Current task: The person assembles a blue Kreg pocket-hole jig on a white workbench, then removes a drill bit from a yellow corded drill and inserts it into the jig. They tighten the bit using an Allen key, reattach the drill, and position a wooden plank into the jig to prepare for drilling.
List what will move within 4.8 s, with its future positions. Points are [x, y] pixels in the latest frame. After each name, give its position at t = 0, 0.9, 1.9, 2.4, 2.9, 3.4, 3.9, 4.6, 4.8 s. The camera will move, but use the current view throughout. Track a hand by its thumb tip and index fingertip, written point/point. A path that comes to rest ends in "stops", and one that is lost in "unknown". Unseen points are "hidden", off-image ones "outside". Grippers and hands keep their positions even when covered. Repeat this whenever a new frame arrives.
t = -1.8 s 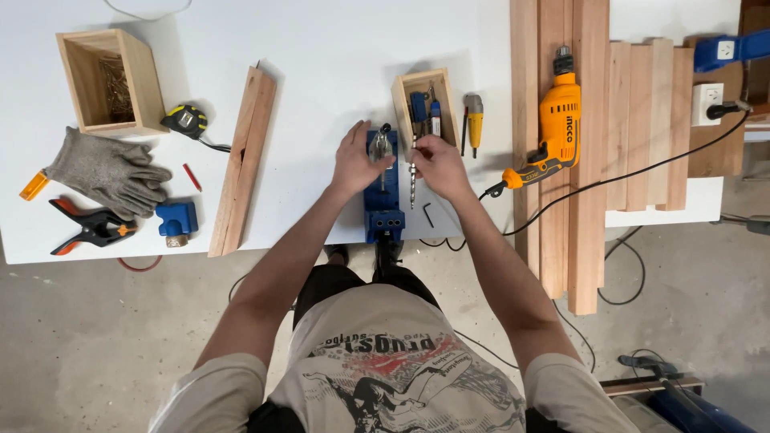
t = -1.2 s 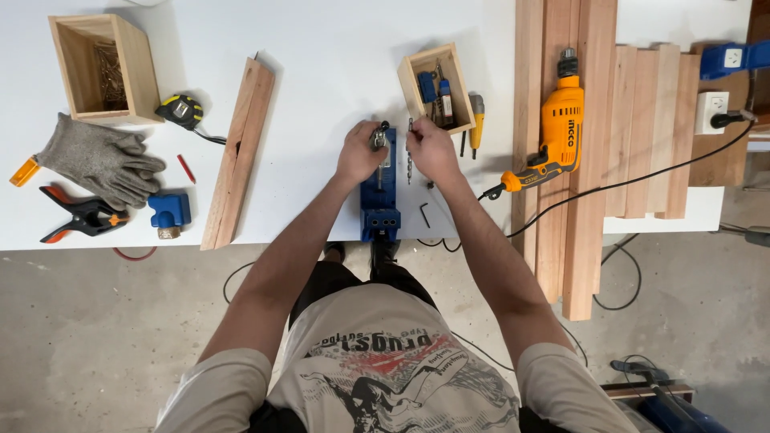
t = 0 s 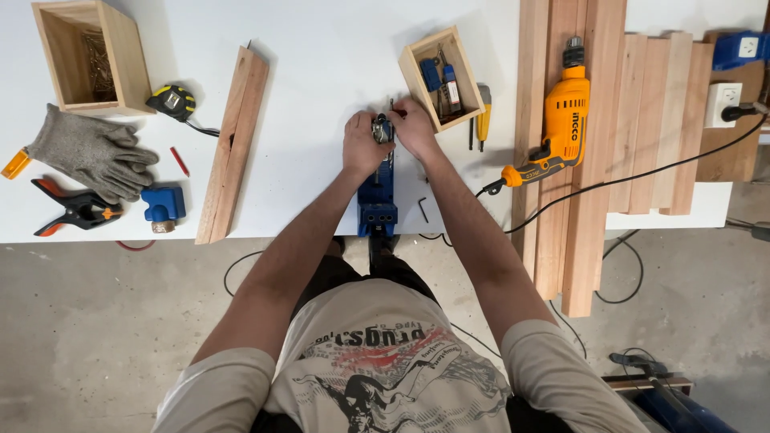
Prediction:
right hand: [389, 109]/[395, 104] [383, 111]/[388, 112] [385, 108]/[388, 110] [385, 107]/[388, 111] [385, 108]/[387, 111] [385, 116]/[391, 120] stops

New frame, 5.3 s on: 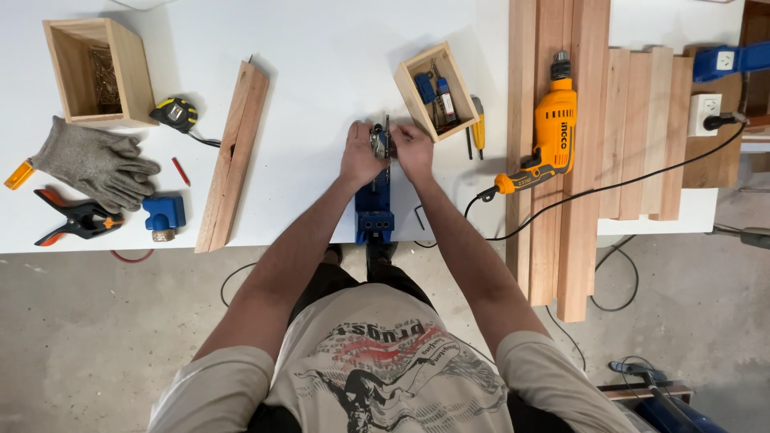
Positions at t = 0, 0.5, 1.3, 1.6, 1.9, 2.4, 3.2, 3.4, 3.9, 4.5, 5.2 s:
black L-shaped Allen key: [419, 216] [419, 216] [419, 216] [421, 213] [415, 209] [398, 138] stops
right hand: [391, 124]/[395, 129] [393, 141]/[393, 131] [406, 176]/[408, 173] [417, 216]/[427, 211] [411, 211]/[415, 207] [402, 135]/[397, 131] [404, 134]/[405, 138] [403, 135]/[406, 139] [404, 132]/[411, 140] [401, 137]/[409, 137] [401, 139]/[402, 131]

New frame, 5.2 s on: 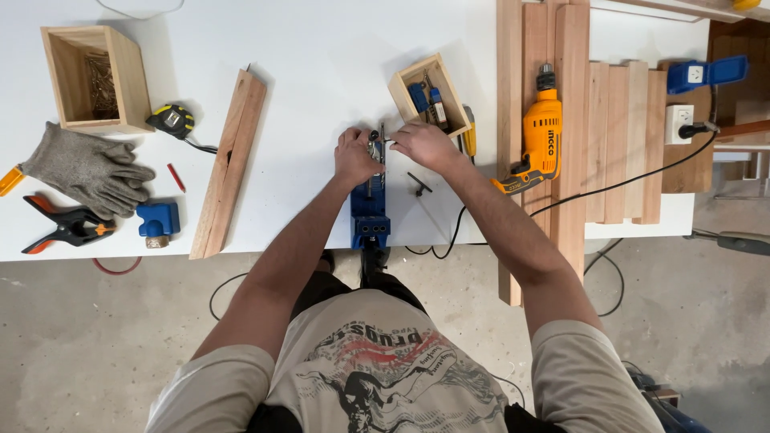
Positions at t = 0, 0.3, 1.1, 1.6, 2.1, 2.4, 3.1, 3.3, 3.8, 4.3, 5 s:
steel drill bit with stop collar: [383, 155] [383, 156] [379, 156] [380, 158] [379, 159] [374, 99] [304, 285] [259, 309] [215, 333] [234, 296] [240, 270]
black L-shaped Allen key: [390, 141] [390, 142] [413, 156] [417, 249] [420, 249] [422, 253] [324, 296] [262, 327] [185, 364] [222, 318] [237, 295]
left hand: [384, 170]/[376, 142] [384, 171]/[376, 143] [381, 171]/[371, 140] [358, 125]/[356, 126] [386, 126]/[378, 125] [365, 57]/[367, 66] [297, 243]/[320, 254] [243, 269]/[281, 266] [200, 294]/[246, 281] [227, 267]/[251, 283] [242, 240]/[255, 268]
right hand: [392, 147]/[393, 139] [388, 147]/[395, 140] [421, 146]/[412, 136] [422, 251]/[414, 249] [427, 255]/[421, 250] [433, 251]/[426, 249] [336, 278]/[323, 278] [284, 308]/[268, 307] [221, 341]/[205, 338] [234, 301]/[241, 292] [242, 283]/[260, 273]

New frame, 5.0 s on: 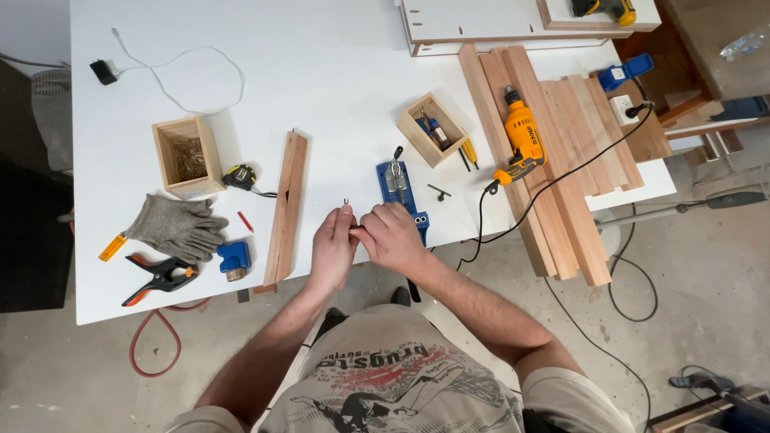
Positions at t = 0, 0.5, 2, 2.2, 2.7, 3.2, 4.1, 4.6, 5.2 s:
steel drill bit with stop collar: [344, 233] [340, 262] [457, 259] [515, 229] [568, 202] [593, 196] [597, 216] [567, 227] [547, 208]
black L-shaped Allen key: [357, 229] [396, 218] [451, 177] stops
yellow corded drill: [522, 137] [522, 137] [522, 137] [522, 137] [526, 137] [527, 137] [479, 309] [458, 346] [449, 326]
left hand: [345, 207]/[355, 229] [352, 235]/[356, 243] [454, 237]/[456, 215] [499, 166]/[473, 177] [571, 107]/[522, 99] [566, 109]/[539, 98] [515, 283]/[520, 268] [501, 314]/[505, 308] [487, 273]/[486, 285]
right hand: [355, 229]/[363, 226] [396, 222]/[395, 220] [463, 265]/[463, 266] [520, 238]/[511, 242] [569, 208]/[558, 210] [597, 201]/[589, 205] [586, 233]/[575, 216] [556, 256]/[540, 240] [534, 241]/[523, 231]

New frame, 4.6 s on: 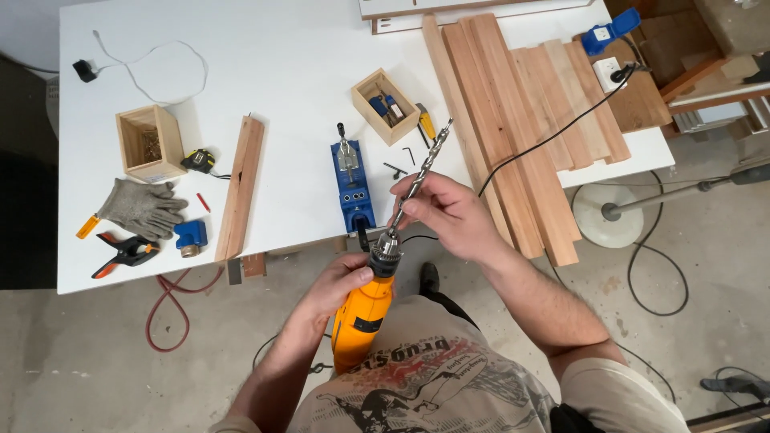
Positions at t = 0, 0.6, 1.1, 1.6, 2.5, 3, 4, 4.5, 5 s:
steel drill bit with stop collar: [421, 176] [415, 158] [422, 151] [371, 142] [277, 163] [348, 128] [349, 142] [328, 144] [348, 133]
black T-shaped chuck key: [396, 171] [396, 171] [396, 171] [396, 171] [408, 172] [381, 183] [388, 194] stops
yellow corded drill: [363, 313] [363, 290] [372, 277] [371, 258] [352, 265] [371, 264] [382, 279] [369, 281] [368, 283]
left hand: [378, 273]/[395, 271] [376, 235]/[388, 249] [379, 220]/[392, 251] [386, 241]/[385, 231] [338, 224]/[339, 231] [368, 227]/[390, 225] [382, 235]/[384, 234] [371, 230]/[376, 233] [373, 237]/[391, 235]
right hand: [406, 206]/[393, 190] [397, 194]/[390, 185] [406, 185]/[398, 177] [409, 150]/[404, 151] [402, 166]/[403, 178] [384, 184]/[377, 177] [384, 190]/[387, 217] [392, 196]/[394, 208] [379, 198]/[383, 184]

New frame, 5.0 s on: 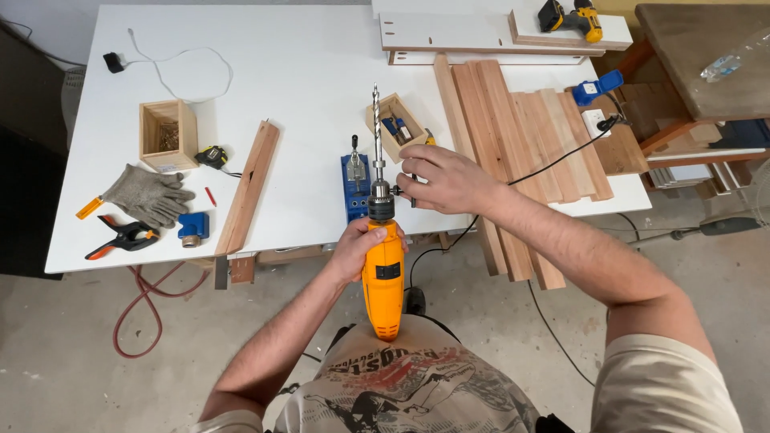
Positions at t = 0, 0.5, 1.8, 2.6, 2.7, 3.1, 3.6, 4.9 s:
steel drill bit with stop collar: [377, 133] [386, 131] [366, 146] [282, 156] [295, 146] [310, 112] [295, 110] [411, 146]
black T-shaped chuck key: [407, 190] [408, 187] [391, 208] [434, 182] stops
yellow corded drill: [383, 271] [385, 269] [378, 279] [374, 239] [383, 226] [416, 178] [398, 196] [425, 219]
left hand: [389, 230]/[404, 232] [393, 224]/[407, 229] [382, 241]/[396, 243] [339, 208]/[353, 207] [351, 194]/[364, 196] [410, 161]/[387, 154] [397, 198]/[377, 166] [268, 191]/[244, 175]
right hand: [400, 193]/[404, 181] [407, 193]/[410, 182] [379, 227]/[404, 204] [434, 186]/[443, 182] [418, 186]/[425, 182] [439, 220]/[433, 231] [405, 242]/[398, 246] [409, 236]/[430, 226]

